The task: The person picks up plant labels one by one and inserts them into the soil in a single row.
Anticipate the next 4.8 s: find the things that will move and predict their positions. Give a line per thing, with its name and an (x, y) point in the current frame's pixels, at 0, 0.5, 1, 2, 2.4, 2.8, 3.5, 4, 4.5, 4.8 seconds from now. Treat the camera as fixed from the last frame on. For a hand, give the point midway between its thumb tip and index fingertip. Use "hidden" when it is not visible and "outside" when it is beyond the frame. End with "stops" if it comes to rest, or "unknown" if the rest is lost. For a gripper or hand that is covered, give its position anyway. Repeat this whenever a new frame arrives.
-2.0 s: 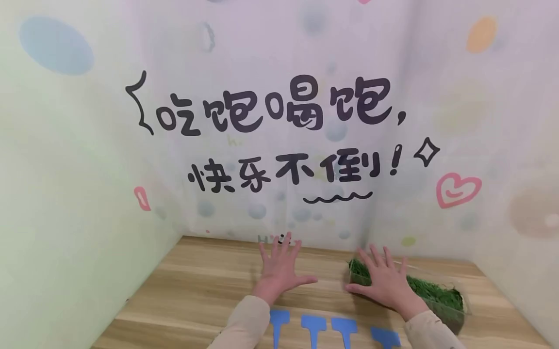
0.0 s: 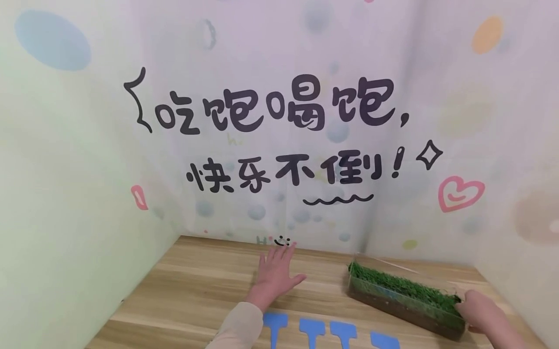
left hand: (300, 258) (301, 261) (302, 256) (280, 249) (270, 255) stops

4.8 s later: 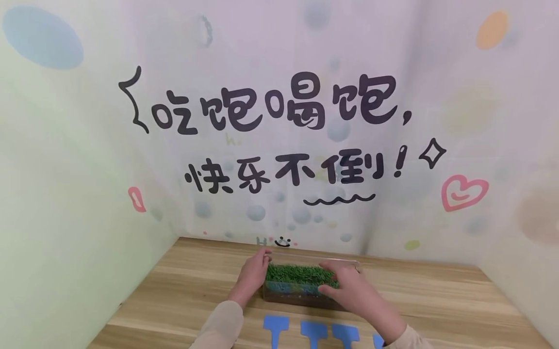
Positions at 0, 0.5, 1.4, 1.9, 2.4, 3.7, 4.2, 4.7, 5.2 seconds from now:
right hand: (317, 277) (304, 288) (296, 305) (291, 314) (282, 333) (282, 338) stops

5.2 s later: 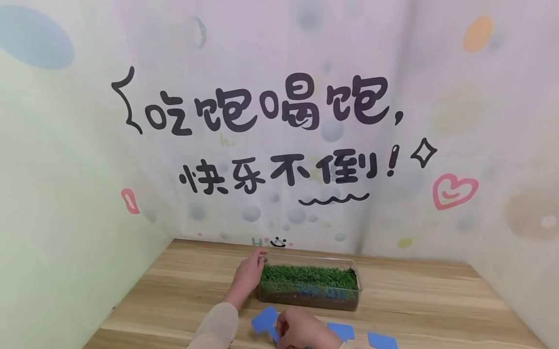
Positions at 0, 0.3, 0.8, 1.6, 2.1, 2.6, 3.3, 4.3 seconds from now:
blue T-shaped plant label: (267, 323) (269, 319) (270, 315) (271, 301) (272, 295) (273, 284) (276, 270) (281, 254)
right hand: (277, 341) (276, 337) (276, 335) (272, 318) (273, 310) (274, 300) (275, 286) (278, 265)

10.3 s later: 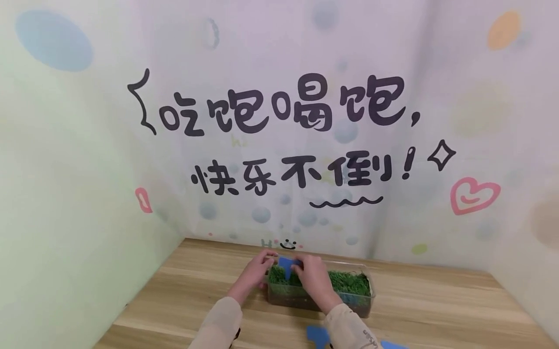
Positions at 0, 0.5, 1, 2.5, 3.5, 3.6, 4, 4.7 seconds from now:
right hand: (288, 266) (284, 264) (290, 258) (307, 261) (309, 276) (309, 279) (312, 288) (313, 300)

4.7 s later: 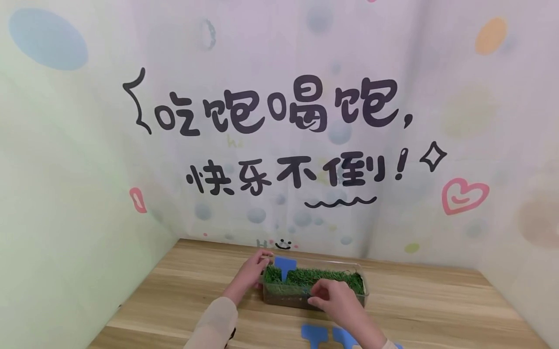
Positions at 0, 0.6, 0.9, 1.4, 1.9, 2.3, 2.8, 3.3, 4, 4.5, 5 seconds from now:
blue T-shaped plant label: (314, 336) (314, 336) (314, 336) (314, 336) (311, 334) (306, 335) (301, 336) (301, 332) (305, 317) (303, 303) (300, 290)
right hand: (308, 299) (310, 307) (311, 314) (314, 329) (311, 342) (309, 345) (310, 345) (304, 338) (309, 325) (305, 311) (304, 299)

